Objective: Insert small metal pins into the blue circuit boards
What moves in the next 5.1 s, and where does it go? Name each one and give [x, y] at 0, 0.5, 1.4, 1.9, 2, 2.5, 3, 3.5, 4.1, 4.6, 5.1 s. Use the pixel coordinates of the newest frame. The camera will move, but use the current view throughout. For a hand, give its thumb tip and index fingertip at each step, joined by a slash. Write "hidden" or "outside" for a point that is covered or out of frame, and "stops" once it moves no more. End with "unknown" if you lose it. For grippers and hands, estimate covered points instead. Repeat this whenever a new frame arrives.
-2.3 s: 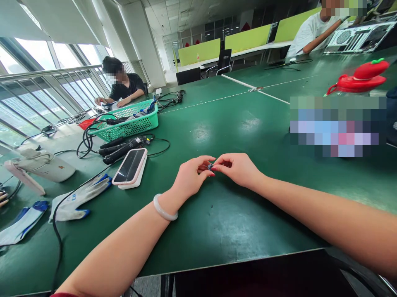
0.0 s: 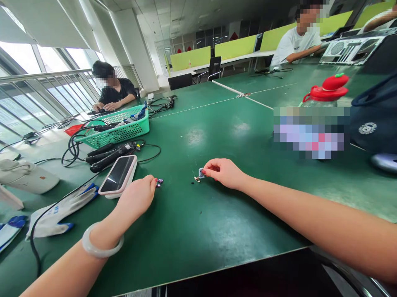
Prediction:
small blue circuit board: [201, 173] [200, 175] [199, 179] [189, 169] [189, 169] [193, 172] [198, 175] [198, 180] [196, 175] stops
left hand: [156, 179]/[153, 190] [168, 171]/[164, 177] [200, 182]/[203, 168] [191, 171]/[192, 165] [192, 172]/[193, 166] [195, 174]/[195, 168] [202, 180]/[197, 175] [205, 186]/[197, 181] [200, 180]/[193, 175] stops
right hand: [202, 172]/[206, 175] [201, 174]/[205, 177] [201, 176]/[203, 180] [200, 181]/[196, 177] [199, 180]/[196, 179] [202, 177]/[203, 180] [208, 168]/[205, 174] [203, 175]/[202, 180] [205, 177]/[203, 178] [206, 178]/[206, 183] [204, 181]/[205, 184]

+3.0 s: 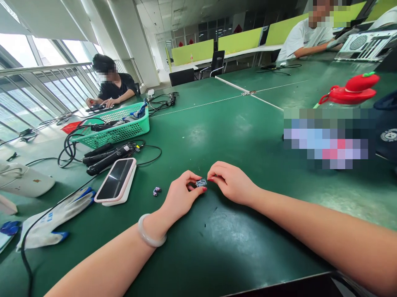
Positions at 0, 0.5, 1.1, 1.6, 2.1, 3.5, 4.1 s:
small blue circuit board: [201, 183] [202, 190] [199, 183] [197, 181] [198, 183] [201, 186] [195, 177]
left hand: [206, 189]/[200, 183] [209, 196]/[201, 190] [203, 189]/[196, 183] [202, 187]/[195, 181] [202, 189]/[196, 182] [207, 194]/[200, 186] [198, 180]/[194, 175]
right hand: [213, 176]/[210, 183] [207, 185]/[206, 190] [209, 186]/[207, 185] [210, 186]/[210, 191] [208, 189]/[209, 192] [206, 184]/[206, 184] [200, 195]/[199, 197]

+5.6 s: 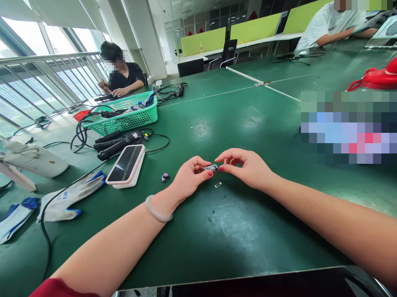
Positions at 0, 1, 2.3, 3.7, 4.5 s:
left hand: [217, 172]/[208, 168] [215, 172]/[208, 167] [220, 180]/[212, 172] [218, 174]/[218, 168] [172, 160]/[177, 156]
right hand: [219, 167]/[217, 163] [220, 173]/[221, 178] [224, 173]/[226, 178] [214, 177]/[217, 176] [225, 166]/[223, 172]

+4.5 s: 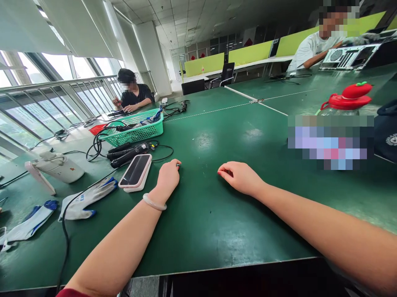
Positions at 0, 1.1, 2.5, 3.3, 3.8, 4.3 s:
small blue circuit board: hidden [206, 174] [206, 168] stops
left hand: [176, 167]/[180, 164] [209, 175]/[209, 172] [205, 167]/[210, 167] [206, 165]/[210, 165] [209, 167]/[212, 165] [206, 169]/[210, 164]
right hand: [221, 172]/[220, 177] [214, 183]/[213, 181] [213, 178]/[213, 177] [213, 175]/[211, 176] [212, 172]/[213, 175] [214, 172]/[214, 174]

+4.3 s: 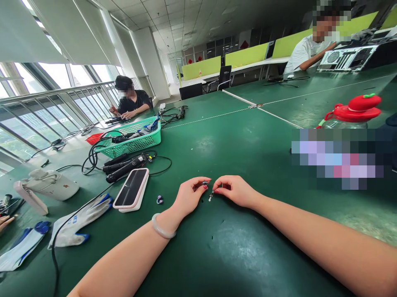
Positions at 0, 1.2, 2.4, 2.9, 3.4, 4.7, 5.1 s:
small blue circuit board: [205, 183] [212, 189] [213, 195] [202, 186] stops
left hand: [206, 186]/[211, 181] [213, 196]/[217, 182] [216, 202]/[218, 189] [205, 187]/[205, 182] [206, 190]/[207, 184] [204, 191]/[203, 185] [206, 191]/[204, 186]

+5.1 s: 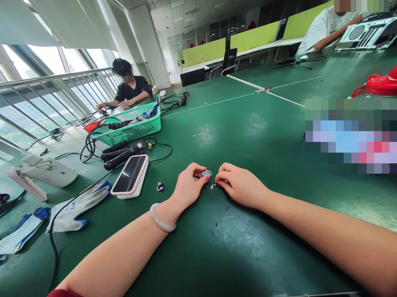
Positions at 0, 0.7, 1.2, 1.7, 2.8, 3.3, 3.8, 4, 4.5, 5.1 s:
small blue circuit board: [207, 173] [213, 178] [214, 181] [205, 173] [210, 176] [208, 174] [213, 176] [214, 177] [214, 175] [216, 180]
small silver metal pin piece: [212, 186] [212, 186] [212, 186] [212, 186] [212, 186] [212, 186] [212, 186] [212, 186] [212, 186] [223, 188]
left hand: [208, 177]/[206, 172] [218, 186]/[210, 180] [219, 187]/[213, 181] [208, 177]/[204, 173] [212, 181]/[207, 177] [208, 178]/[205, 174] [216, 182]/[209, 178] [216, 183]/[209, 178] [218, 182]/[210, 177] [220, 187]/[212, 181]
right hand: [217, 182]/[217, 185] [223, 176]/[219, 181] [222, 179]/[217, 184] [215, 187]/[213, 188] [221, 181]/[216, 185] [216, 190]/[218, 194] [222, 177]/[217, 179] [222, 177]/[217, 179] [229, 176]/[217, 172] [227, 186]/[227, 188]

